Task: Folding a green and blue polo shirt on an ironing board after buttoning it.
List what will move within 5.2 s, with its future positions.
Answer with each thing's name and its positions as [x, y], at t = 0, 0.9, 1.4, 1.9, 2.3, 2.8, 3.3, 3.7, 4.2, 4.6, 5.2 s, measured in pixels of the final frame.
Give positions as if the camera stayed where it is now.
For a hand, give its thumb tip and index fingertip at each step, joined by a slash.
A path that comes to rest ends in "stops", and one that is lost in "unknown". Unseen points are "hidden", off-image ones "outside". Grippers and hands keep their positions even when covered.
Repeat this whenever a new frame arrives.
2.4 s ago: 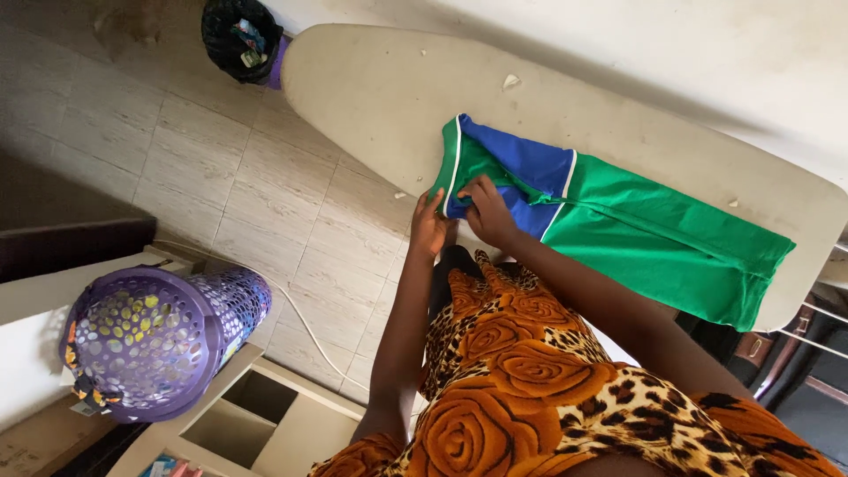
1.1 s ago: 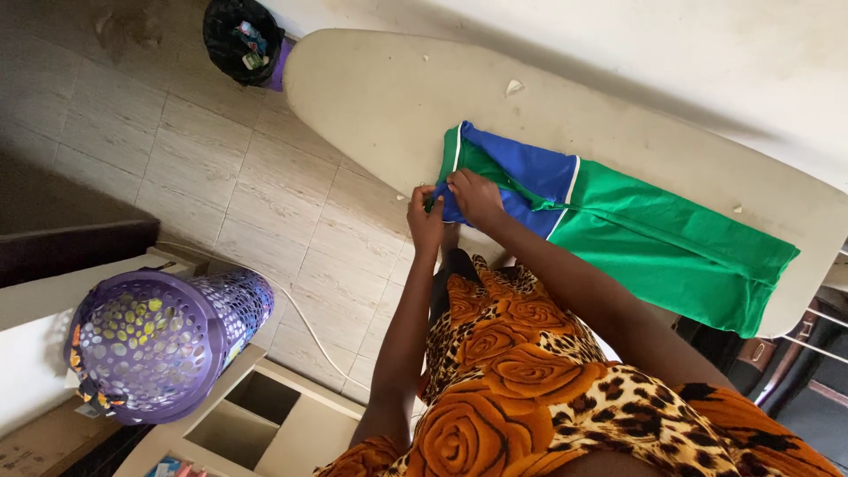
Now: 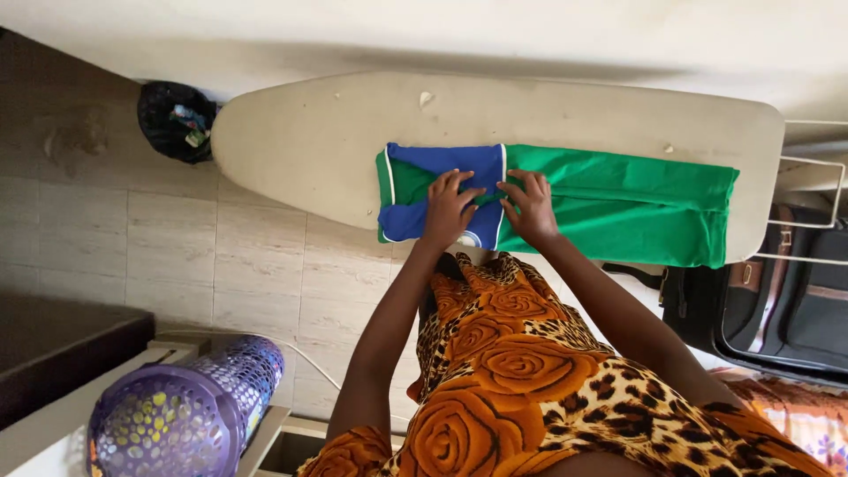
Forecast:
green and blue polo shirt: [559, 205] [550, 204] [550, 204] [550, 204] [550, 204] [550, 204] [536, 202] [539, 207] [559, 204] [552, 203] [506, 203]
left hand: [474, 205]/[481, 186] [498, 190]/[490, 168] [517, 192]/[502, 157] [544, 196]/[529, 154] [558, 205]/[551, 167] [631, 173]/[634, 153] [690, 181]/[712, 163] [697, 171]/[709, 172] [713, 169]/[728, 168] [693, 157]/[711, 161] [552, 157]/[578, 150]
right hand: [503, 204]/[501, 184] [548, 193]/[552, 173] [607, 198]/[627, 168] [665, 197]/[695, 175] [686, 204]/[719, 183] [732, 269]/[750, 276] [705, 255]/[711, 259] [704, 258]/[708, 253] [717, 265]/[725, 256] [690, 263]/[697, 257] [572, 252]/[578, 231]

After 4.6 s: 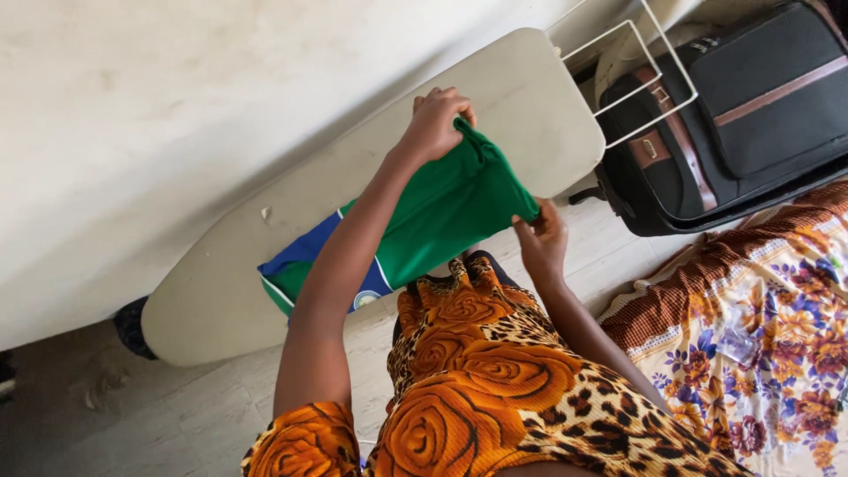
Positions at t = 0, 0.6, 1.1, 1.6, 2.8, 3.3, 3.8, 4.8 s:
green and blue polo shirt: [407, 228] [384, 246] [382, 249] [418, 222] [391, 238] stops
left hand: [455, 135]/[468, 130] [367, 202]/[377, 187] [399, 169]/[405, 154] [500, 120]/[505, 107] [404, 172]/[412, 160] [421, 180]/[405, 152] [422, 166]/[408, 146] [441, 180]/[437, 166]
right hand: [518, 216]/[520, 207] [424, 269]/[413, 252] [458, 238]/[456, 228] [563, 180]/[567, 173] [446, 251]/[439, 235] [445, 253]/[435, 236] [469, 208]/[472, 188] [480, 160]/[479, 153]

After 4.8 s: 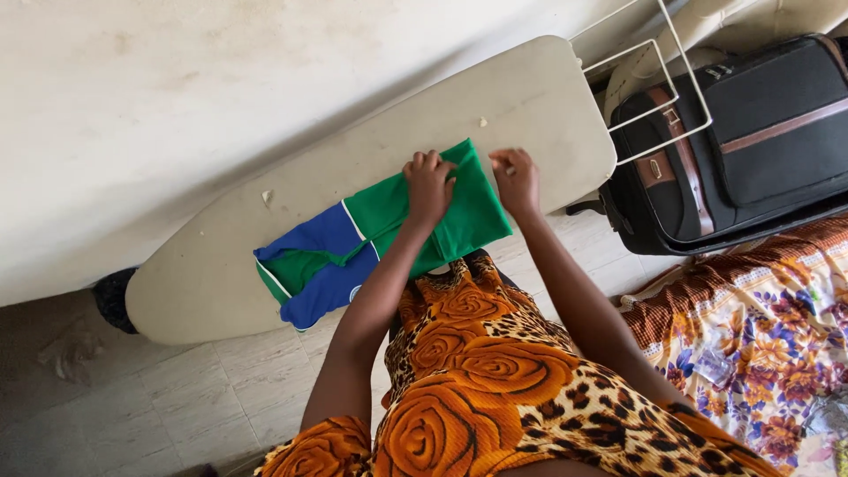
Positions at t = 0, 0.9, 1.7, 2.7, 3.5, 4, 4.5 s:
left hand: [455, 178]/[453, 164] [454, 187]/[439, 191] [438, 178]/[429, 171] [466, 149]/[460, 144] [457, 131]/[451, 128] [451, 123]/[448, 123] [449, 147]/[441, 139]
right hand: [496, 162]/[496, 155] [475, 153]/[471, 150] [463, 141]/[466, 139] [468, 184]/[478, 168] [473, 179]/[475, 172] [474, 178]/[478, 169] [477, 174]/[482, 167]

